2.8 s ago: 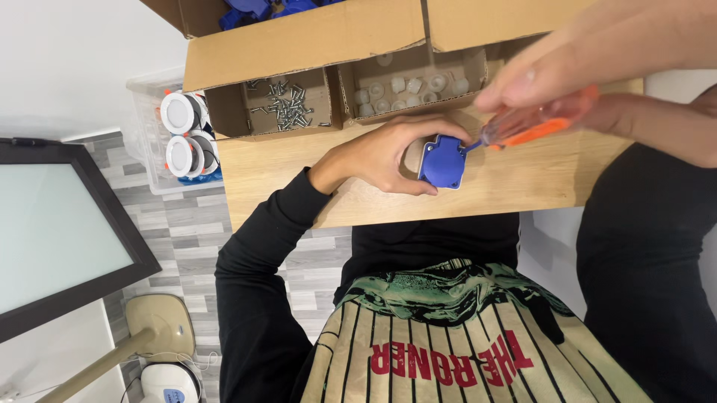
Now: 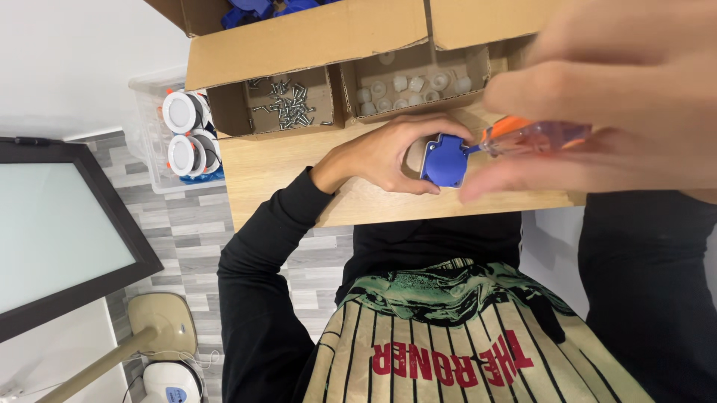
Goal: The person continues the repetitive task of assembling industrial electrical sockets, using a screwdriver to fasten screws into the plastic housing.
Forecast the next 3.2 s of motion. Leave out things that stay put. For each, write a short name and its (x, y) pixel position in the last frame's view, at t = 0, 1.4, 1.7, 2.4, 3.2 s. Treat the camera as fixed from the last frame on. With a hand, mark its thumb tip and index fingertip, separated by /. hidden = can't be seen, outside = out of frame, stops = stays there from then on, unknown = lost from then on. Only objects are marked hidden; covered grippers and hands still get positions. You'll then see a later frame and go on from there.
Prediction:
orange-handled screwdriver: (521, 137) (527, 149) (561, 138) (481, 128) (309, 106)
left hand: (441, 194)/(472, 140) (438, 201)/(464, 141) (431, 212)/(464, 142) (435, 211)/(467, 137) (448, 201)/(458, 131)
right hand: (628, 252)/(612, 197) (525, 124)/(535, 151) (569, 175)/(548, 147) unknown

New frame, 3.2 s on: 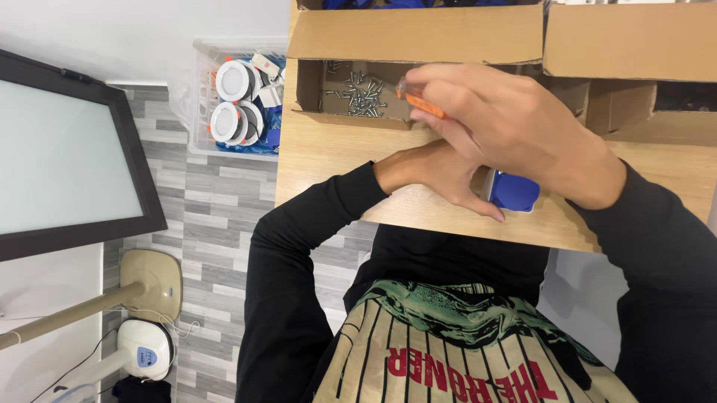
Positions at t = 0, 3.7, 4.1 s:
orange-handled screwdriver: (417, 100) hidden (712, 185)
blue industrial socket: (514, 190) (576, 206) (576, 206)
left hand: (499, 223)/(522, 159) (523, 193)/(611, 59) (482, 187)/(560, 176)

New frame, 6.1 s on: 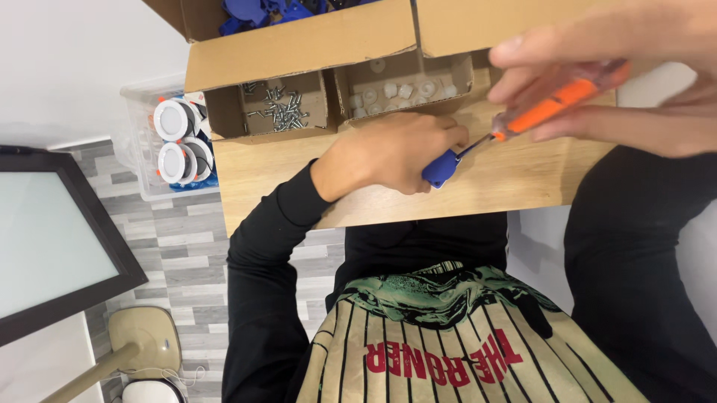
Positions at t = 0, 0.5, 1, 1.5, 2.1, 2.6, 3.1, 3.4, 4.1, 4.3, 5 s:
orange-handled screwdriver: (536, 112) (532, 102) (561, 92) (532, 101) (527, 123) (527, 112) (509, 117) (519, 118) (538, 133) (540, 130) (552, 137)
blue industrial socket: (440, 168) (432, 162) (425, 163) stops
left hand: (425, 185)/(449, 157) (442, 198)/(467, 157) stops
right hand: (528, 119)/(502, 103) (501, 184)/(501, 71) (596, 91)/(531, 96) (486, 142)/(519, 76) (549, 147)/(506, 103) (479, 157)/(500, 82) (506, 148)/(482, 81) (519, 151)/(491, 85) (507, 104)/(497, 83) (540, 128)/(519, 115) (633, 157)/(601, 131)

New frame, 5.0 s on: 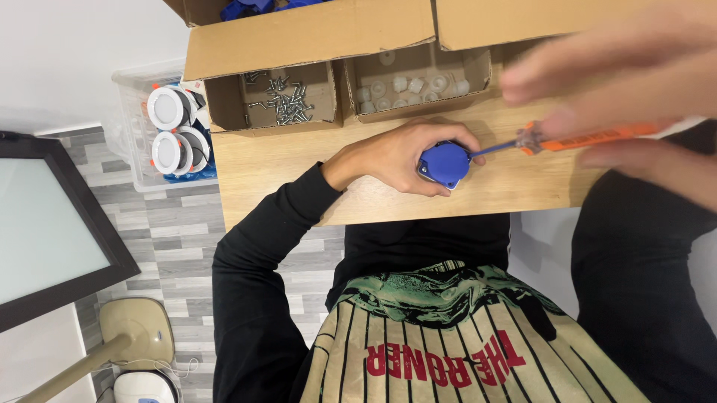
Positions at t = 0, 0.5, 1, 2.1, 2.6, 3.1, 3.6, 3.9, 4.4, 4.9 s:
orange-handled screwdriver: (560, 138) (549, 119) (553, 121) (539, 102) (543, 100) (439, 78) (327, 78) (326, 78) (327, 74) (332, 82)
right hand: (643, 161)/(610, 134) (531, 160)/(530, 101) (511, 193)/(528, 76) (495, 119)/(525, 86) (522, 101)/(531, 73) (465, 119)/(500, 37) (330, 97)/(338, 83) (328, 93)/(336, 79) (334, 102)/(339, 71) (340, 107)/(345, 83)

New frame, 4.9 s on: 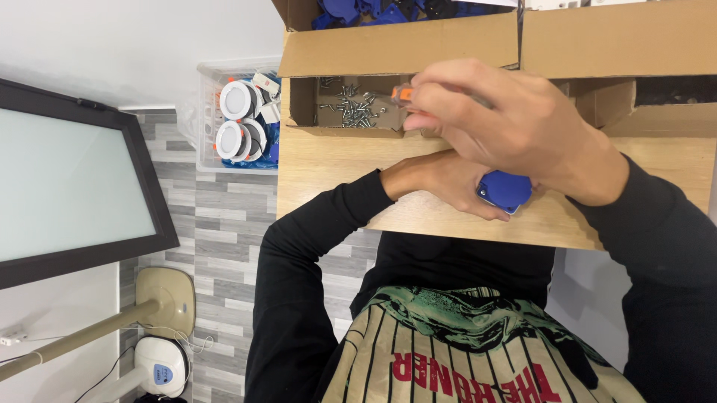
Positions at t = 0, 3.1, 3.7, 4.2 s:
orange-handled screwdriver: (408, 94) hidden hidden (676, 171)
blue industrial socket: (504, 190) (513, 191) (518, 203) (506, 196)
small silver screw: hidden (501, 106) (527, 173) (537, 198)
left hand: (507, 220)/(534, 183) (485, 99)/(478, 111) (471, 196)/(533, 196) (478, 185)/(501, 192)

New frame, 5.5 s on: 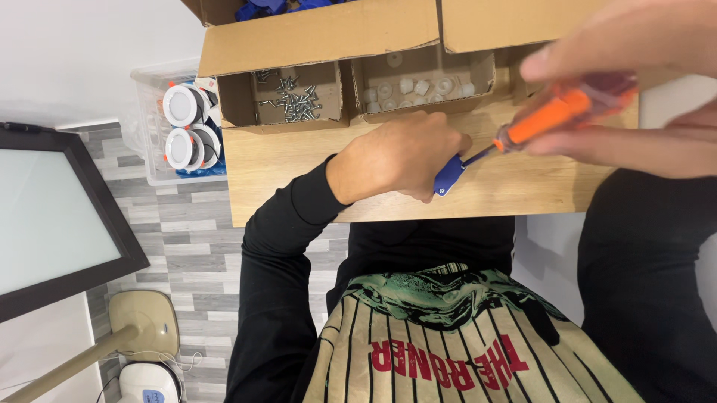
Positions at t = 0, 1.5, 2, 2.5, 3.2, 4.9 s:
orange-handled screwdriver: (538, 121) (558, 97) (550, 60) (536, 106) (544, 90) (551, 91)
blue industrial socket: (448, 174) (455, 158) stops
left hand: (417, 188)/(439, 166) (438, 184)/(467, 123) (436, 182)/(476, 113) (439, 185)/(477, 115) (439, 184)/(464, 128) (439, 185)/(454, 132)
right hand: (533, 109)/(539, 98) (548, 56)/(512, 66) outside/(581, 20) (536, 79)/(501, 84) (500, 155)/(530, 83) (548, 118)/(552, 60)

